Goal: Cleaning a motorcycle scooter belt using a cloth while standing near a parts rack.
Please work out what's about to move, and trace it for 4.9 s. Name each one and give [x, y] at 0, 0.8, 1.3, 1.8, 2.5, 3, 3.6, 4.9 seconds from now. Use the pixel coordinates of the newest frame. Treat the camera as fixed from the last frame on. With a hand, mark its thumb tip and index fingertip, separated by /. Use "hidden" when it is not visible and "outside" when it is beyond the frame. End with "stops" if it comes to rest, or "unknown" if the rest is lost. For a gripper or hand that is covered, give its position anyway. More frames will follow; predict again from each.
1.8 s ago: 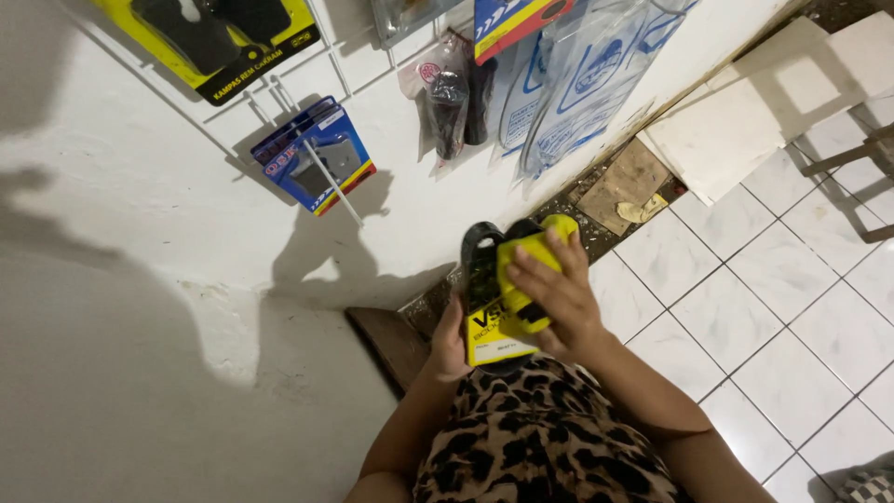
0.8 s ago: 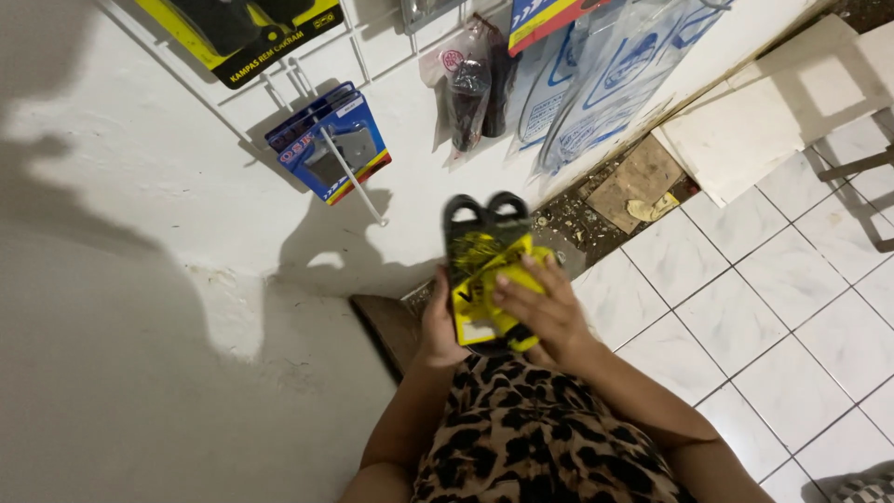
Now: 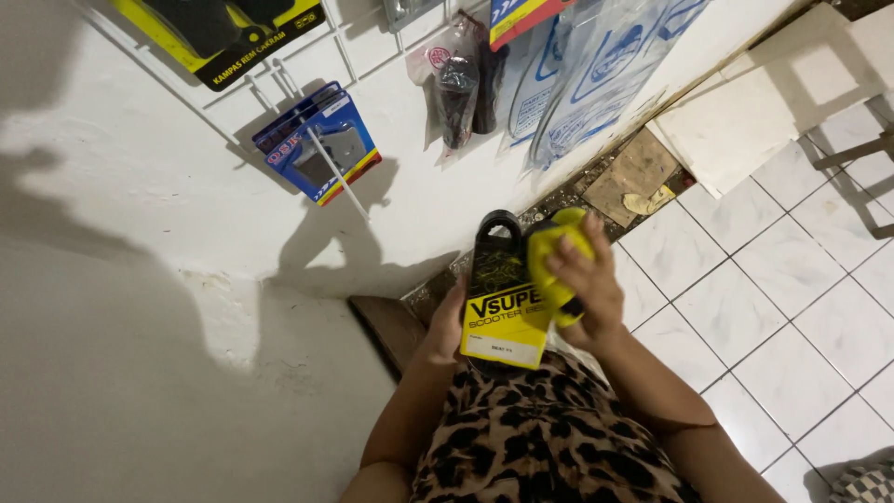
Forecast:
scooter belt in yellow and black sleeve: [508, 293] [506, 292] [498, 285] [521, 304] [521, 330] [496, 292] [499, 296] [505, 271]
yellow cloth with black trim: [559, 263] [520, 284] [500, 347] [536, 295] [557, 302] [665, 251] [704, 246] [621, 228]
left hand: [462, 275]/[503, 284] [478, 317]/[509, 254] [490, 260]/[510, 258] [510, 279]/[534, 282] [509, 273]/[537, 315] [488, 267]/[544, 254] [494, 294]/[520, 290] [460, 285]/[501, 274]
right hand: [555, 315]/[538, 262] [537, 329]/[496, 277] [501, 390]/[459, 371] [517, 305]/[510, 278] [529, 295]/[525, 301] [729, 209]/[689, 192] [770, 217]/[738, 185] [639, 232]/[642, 201]

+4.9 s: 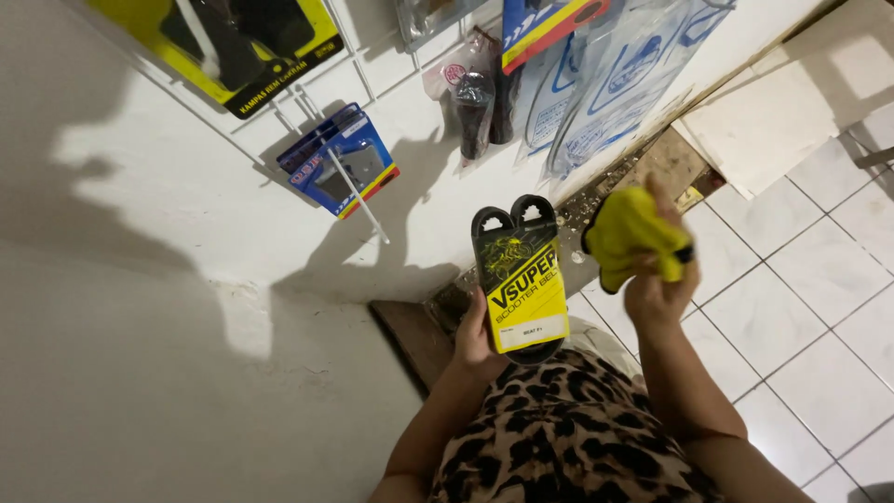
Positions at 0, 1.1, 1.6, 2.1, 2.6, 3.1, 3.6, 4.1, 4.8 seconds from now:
scooter belt in yellow and black sleeve: [520, 278] [509, 281] [513, 284] [517, 281] [510, 275] [519, 279] [522, 283] [518, 275] [534, 296]
yellow cloth with black trim: [633, 235] [551, 264] [559, 278] [577, 286] [524, 339] [563, 292] [574, 281] [519, 340] [559, 276]
left hand: [475, 293]/[515, 282] [462, 299]/[501, 285] [471, 302]/[507, 290] [474, 297]/[505, 279] [470, 297]/[508, 282] [477, 298]/[509, 279] [480, 299]/[516, 283] [470, 289]/[518, 282] [488, 313]/[516, 296]
right hand: [651, 239]/[654, 208] [536, 307]/[540, 254] [548, 311]/[564, 270] [580, 312]/[583, 274] [548, 370]/[530, 328] [569, 323]/[562, 282] [573, 323]/[570, 280] [544, 371]/[523, 328] [529, 336]/[534, 269]

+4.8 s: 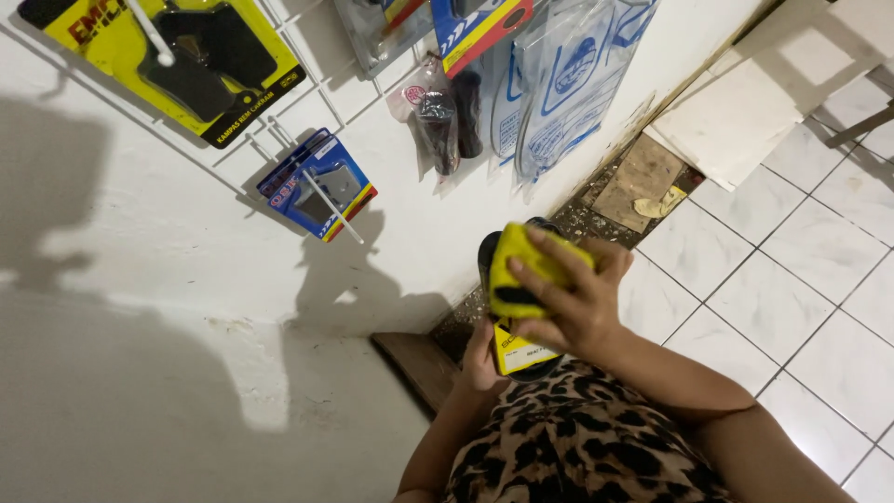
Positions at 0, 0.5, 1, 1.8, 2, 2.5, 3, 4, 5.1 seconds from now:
scooter belt in yellow and black sleeve: [522, 302] [519, 293] [522, 290] [529, 297] [523, 300] [526, 299] [521, 299] [507, 286] [504, 286]
yellow cloth with black trim: [532, 271] [526, 308] [516, 311] [528, 285] [521, 299] [533, 285] [568, 254] [547, 289] [540, 317]
left hand: [481, 325]/[505, 305] [476, 320]/[505, 307] [489, 331]/[512, 310] [490, 321]/[518, 305] [484, 321]/[515, 306] [482, 320]/[510, 304] [472, 313]/[505, 298] [462, 295]/[498, 283] [459, 296]/[495, 280]
right hand: [512, 333]/[508, 268] [511, 343]/[508, 308] [508, 345]/[492, 318] [524, 325]/[513, 290] [520, 334]/[503, 305] [526, 331]/[510, 295] [557, 302]/[552, 255] [549, 331]/[532, 291] [559, 351]/[527, 315]

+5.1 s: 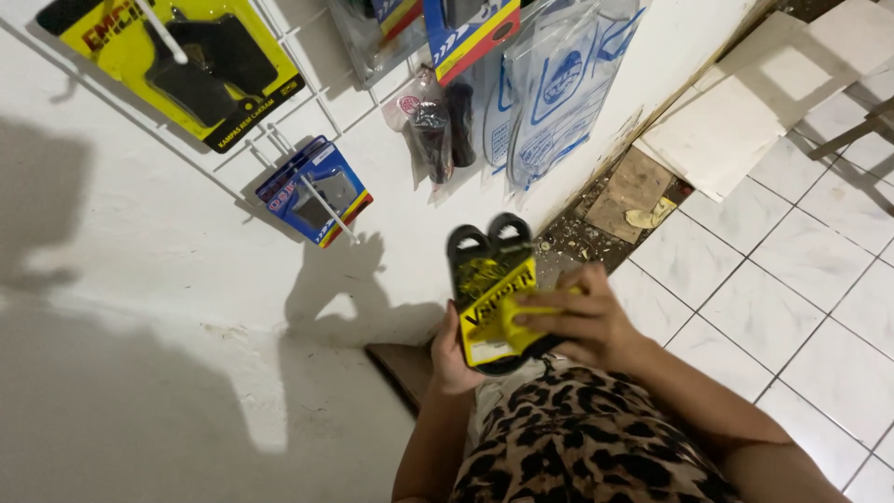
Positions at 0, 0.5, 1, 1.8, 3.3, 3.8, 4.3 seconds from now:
yellow cloth with black trim: [531, 321] [516, 353] [510, 327] [500, 350] [482, 321] [489, 300] [499, 286]
right hand: [549, 355]/[519, 320] [532, 384]/[496, 351] [523, 361]/[495, 322] [525, 376]/[487, 350] [498, 356]/[475, 320] [504, 341]/[484, 303] [510, 323]/[489, 283]

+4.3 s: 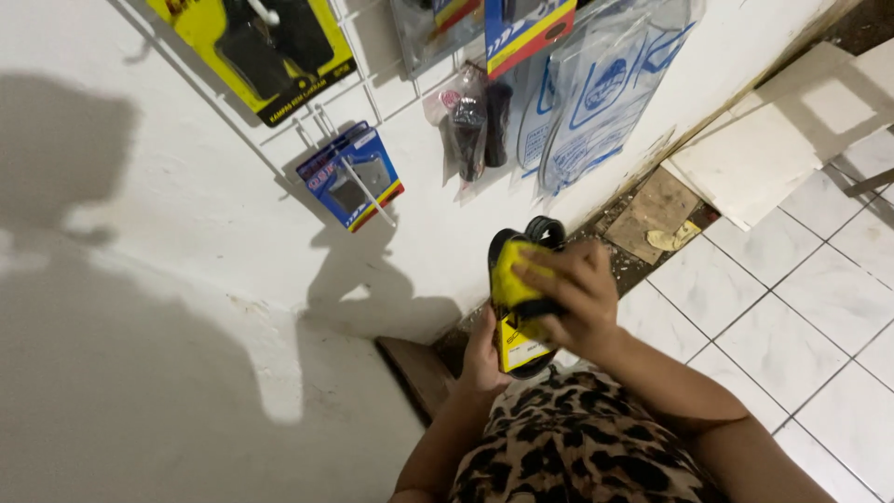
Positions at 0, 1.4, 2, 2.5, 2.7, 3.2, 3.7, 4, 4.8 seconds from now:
scooter belt in yellow and black sleeve: [525, 299] [467, 280] [457, 281] [488, 282] [501, 285] [520, 293] [530, 298] [526, 301] [526, 292]
yellow cloth with black trim: [524, 284] [515, 319] [531, 308] [520, 328] [532, 313] [548, 281] [530, 297] [553, 269] [517, 321]
left hand: [483, 306]/[517, 296] [432, 299]/[463, 279] [420, 296]/[453, 269] [448, 303]/[481, 282] [464, 307]/[499, 288] [477, 310]/[508, 291] [505, 316]/[532, 299] [491, 318]/[517, 295] [490, 311]/[512, 291]
right hand: [532, 320]/[514, 279] [529, 351]/[513, 320] [528, 330]/[524, 301] [525, 361]/[510, 320] [530, 349]/[523, 301] [547, 319]/[535, 268] [543, 335]/[524, 284] [557, 300]/[548, 250] [534, 346]/[512, 303]

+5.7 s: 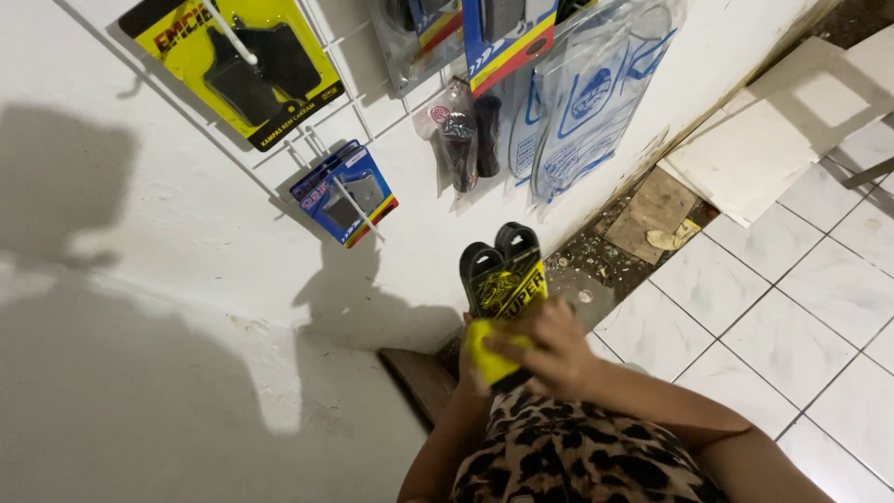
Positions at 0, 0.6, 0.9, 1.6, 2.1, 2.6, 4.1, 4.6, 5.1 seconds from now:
scooter belt in yellow and black sleeve: [507, 296] [498, 299] [482, 296] [469, 293] [450, 287] [437, 288] [506, 310] [528, 320] [531, 312]
yellow cloth with black trim: [497, 354] [532, 311] [501, 379] [540, 314] [513, 325] [494, 373] [498, 385] [521, 385] [526, 371]
left hand: [466, 312]/[497, 321] [459, 318]/[503, 303] [444, 318]/[497, 327] [432, 313]/[464, 283] [421, 311]/[454, 286] [404, 301]/[439, 271] [494, 287]/[558, 285] [512, 325]/[522, 295] [528, 328]/[527, 284]
right hand: [524, 371]/[500, 331] [545, 343]/[529, 299] [520, 405]/[504, 374] [538, 322]/[541, 297] [523, 343]/[522, 315] [510, 395]/[496, 361] [513, 418]/[480, 390] [529, 416]/[501, 383] [534, 407]/[506, 369]

